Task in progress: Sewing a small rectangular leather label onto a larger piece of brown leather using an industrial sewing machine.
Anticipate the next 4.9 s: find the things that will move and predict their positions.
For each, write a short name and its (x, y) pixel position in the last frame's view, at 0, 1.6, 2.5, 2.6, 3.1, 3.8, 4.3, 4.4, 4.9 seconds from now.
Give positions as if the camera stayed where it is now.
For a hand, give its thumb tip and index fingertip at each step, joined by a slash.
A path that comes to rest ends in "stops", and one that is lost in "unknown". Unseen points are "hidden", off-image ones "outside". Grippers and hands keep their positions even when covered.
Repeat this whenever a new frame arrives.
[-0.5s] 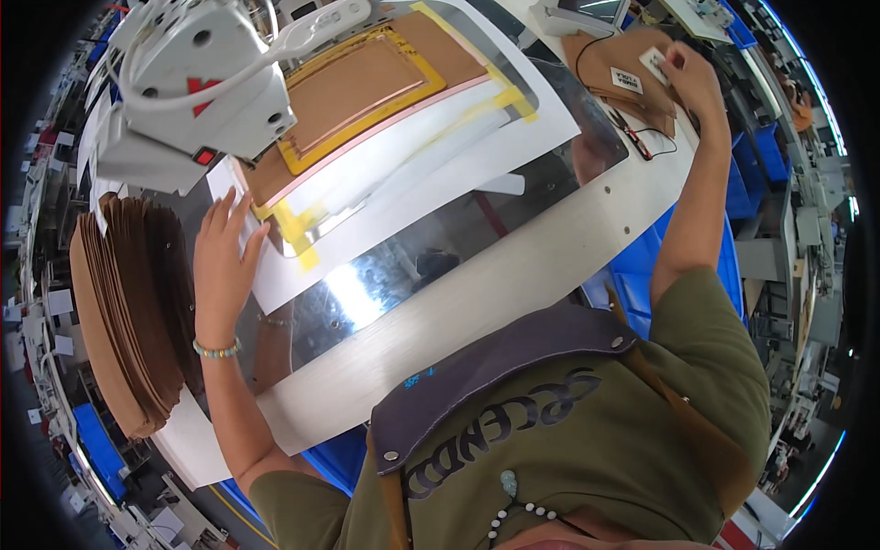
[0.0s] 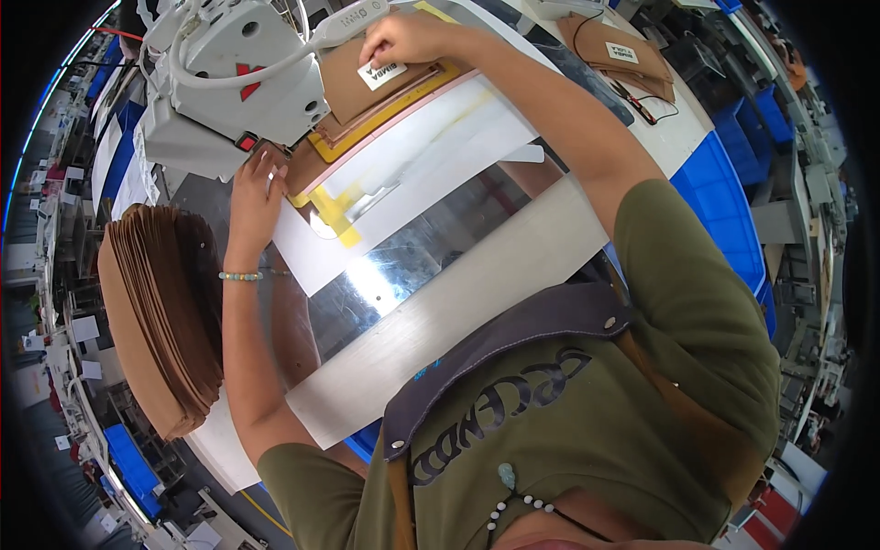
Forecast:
small brown leather patch with white label: (374, 74) (365, 88) (363, 85) (360, 82) (368, 118) (392, 135) (394, 124) stops
yellow-framed sewing template holding large brown leather panel: (382, 117) (381, 131) (377, 134) (370, 134) (386, 155) (412, 168) (420, 156) (422, 155) (410, 157)
left hand: (281, 171)/(273, 155) (298, 138)/(307, 111) (286, 155)/(290, 136) (274, 167)/(276, 151) (256, 182)/(255, 167) (295, 185)/(292, 175) (374, 175)/(379, 138) (379, 177)/(384, 138) (396, 170)/(384, 139)
right hand: (374, 68)/(366, 65) (359, 129)/(333, 143) (356, 128)/(335, 142) (346, 124)/(327, 136) (345, 123)/(323, 132) (383, 126)/(364, 131) (443, 100)/(422, 81) (444, 100)/(424, 81) (443, 102)/(429, 81)

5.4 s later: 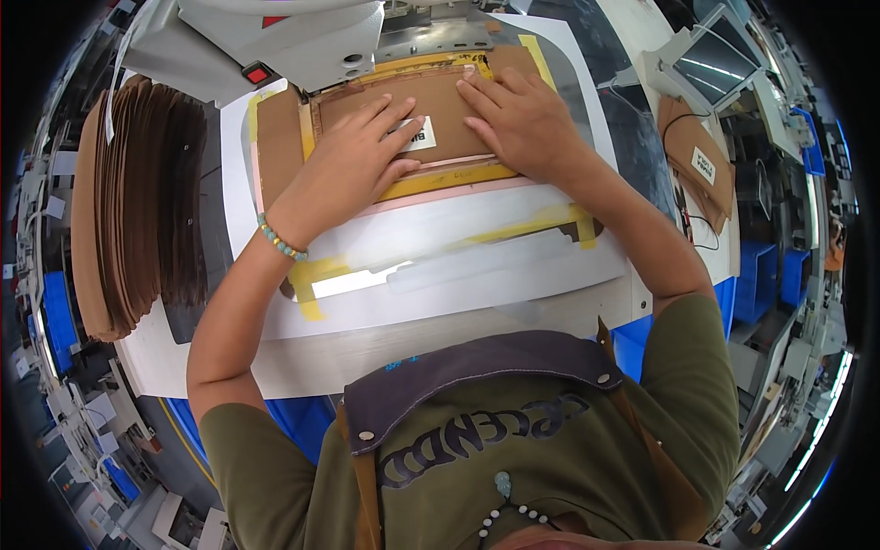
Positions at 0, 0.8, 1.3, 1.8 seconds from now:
left hand: (411, 164)/(419, 121) (445, 146)/(452, 106) (451, 128)/(458, 99) (428, 143)/(436, 109)
right hand: (470, 122)/(465, 86) (462, 121)/(462, 93) (699, 230)/(665, 204) unknown

